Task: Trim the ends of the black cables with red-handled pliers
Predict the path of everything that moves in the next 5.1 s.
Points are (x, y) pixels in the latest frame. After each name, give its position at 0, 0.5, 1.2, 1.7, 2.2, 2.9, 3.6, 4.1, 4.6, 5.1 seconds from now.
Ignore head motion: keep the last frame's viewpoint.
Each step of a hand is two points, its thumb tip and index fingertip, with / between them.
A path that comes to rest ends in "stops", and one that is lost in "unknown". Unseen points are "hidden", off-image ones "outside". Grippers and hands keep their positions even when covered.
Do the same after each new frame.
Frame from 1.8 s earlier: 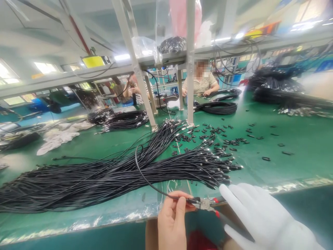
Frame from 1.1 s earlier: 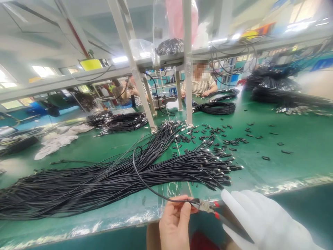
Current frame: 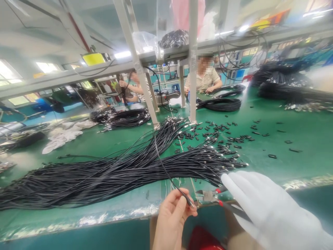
red-handled pliers: (219, 199) (216, 208) (219, 210) (220, 208) (219, 209) (218, 208) (221, 202) (217, 212) (215, 210) (212, 209)
black cable: (158, 154) (169, 162) (175, 163) (176, 162) (177, 162) (175, 162) (172, 160) (160, 156) stops
left hand: (187, 194)/(188, 192) (191, 202)/(194, 200) (199, 209)/(202, 209) (200, 210)/(202, 209) (201, 210)/(202, 208) (199, 209)/(199, 208) (187, 198)/(183, 197) (188, 197)/(185, 196) (188, 197)/(186, 198) (186, 195)/(186, 196)
right hand: (237, 198)/(224, 181) (236, 198)/(221, 185) (234, 200)/(216, 182) (237, 196)/(218, 183) (231, 191)/(230, 197) (229, 194)/(232, 201) (232, 201)/(231, 201) (236, 223)/(221, 200) (231, 210)/(220, 194) (227, 209)/(217, 195)

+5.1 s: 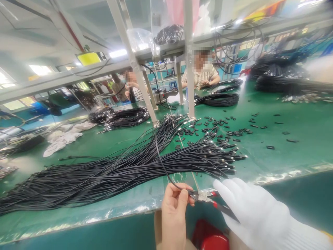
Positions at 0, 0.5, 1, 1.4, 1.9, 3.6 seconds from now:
red-handled pliers: (213, 200) (213, 199) (213, 199) (213, 197) (222, 202) (223, 186)
black cable: (159, 153) (160, 153) (163, 153) (160, 153) (167, 154) (166, 150)
left hand: (187, 187)/(188, 189) (187, 186)/(187, 188) (187, 185)/(186, 188) (186, 184)/(185, 189) (199, 195)/(197, 190) (188, 182)/(187, 186)
right hand: (227, 199)/(218, 186) (229, 199)/(224, 201) (226, 198)/(224, 199) (221, 193)/(218, 192) (232, 200)/(231, 202) (234, 188)/(229, 181)

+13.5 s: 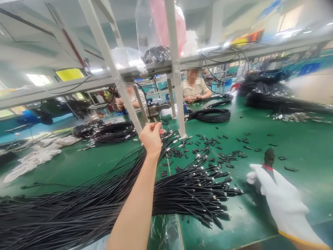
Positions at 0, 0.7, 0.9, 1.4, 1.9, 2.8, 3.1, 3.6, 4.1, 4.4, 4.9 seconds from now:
red-handled pliers: (268, 167) (267, 167) (269, 168) (267, 168) (261, 189) outside outside outside outside outside outside
black cable: hidden hidden hidden hidden (142, 191) (153, 221) (153, 229) (153, 228) (151, 225) stops
left hand: (160, 123)/(160, 125) (169, 128)/(166, 126) (171, 161)/(169, 162) (165, 172)/(164, 175) (170, 178)/(173, 184) outside outside outside outside outside outside

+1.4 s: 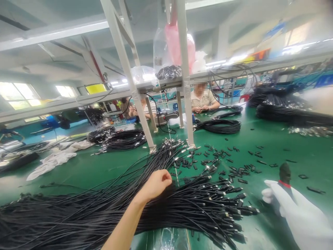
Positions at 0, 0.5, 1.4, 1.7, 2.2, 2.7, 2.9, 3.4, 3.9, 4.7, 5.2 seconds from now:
red-handled pliers: (285, 183) (279, 205) outside outside outside outside outside outside outside outside outside
black cable: hidden (154, 195) (163, 228) (163, 235) (164, 233) (162, 230) (160, 229) (163, 228) (155, 229) (147, 225) (139, 228)
left hand: (174, 179)/(172, 182) (181, 184)/(184, 191) outside outside outside outside outside outside outside outside outside

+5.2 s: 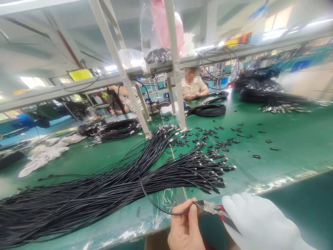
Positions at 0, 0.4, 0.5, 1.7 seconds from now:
black cable: (144, 190) (143, 192) (144, 187) (164, 179)
left hand: (192, 201)/(189, 202) (189, 198)/(188, 198) (189, 196)/(187, 197) (197, 215)/(196, 214)
right hand: (231, 207)/(232, 214) (221, 210)/(226, 216) (223, 210)/(226, 209) (224, 206)/(212, 189)

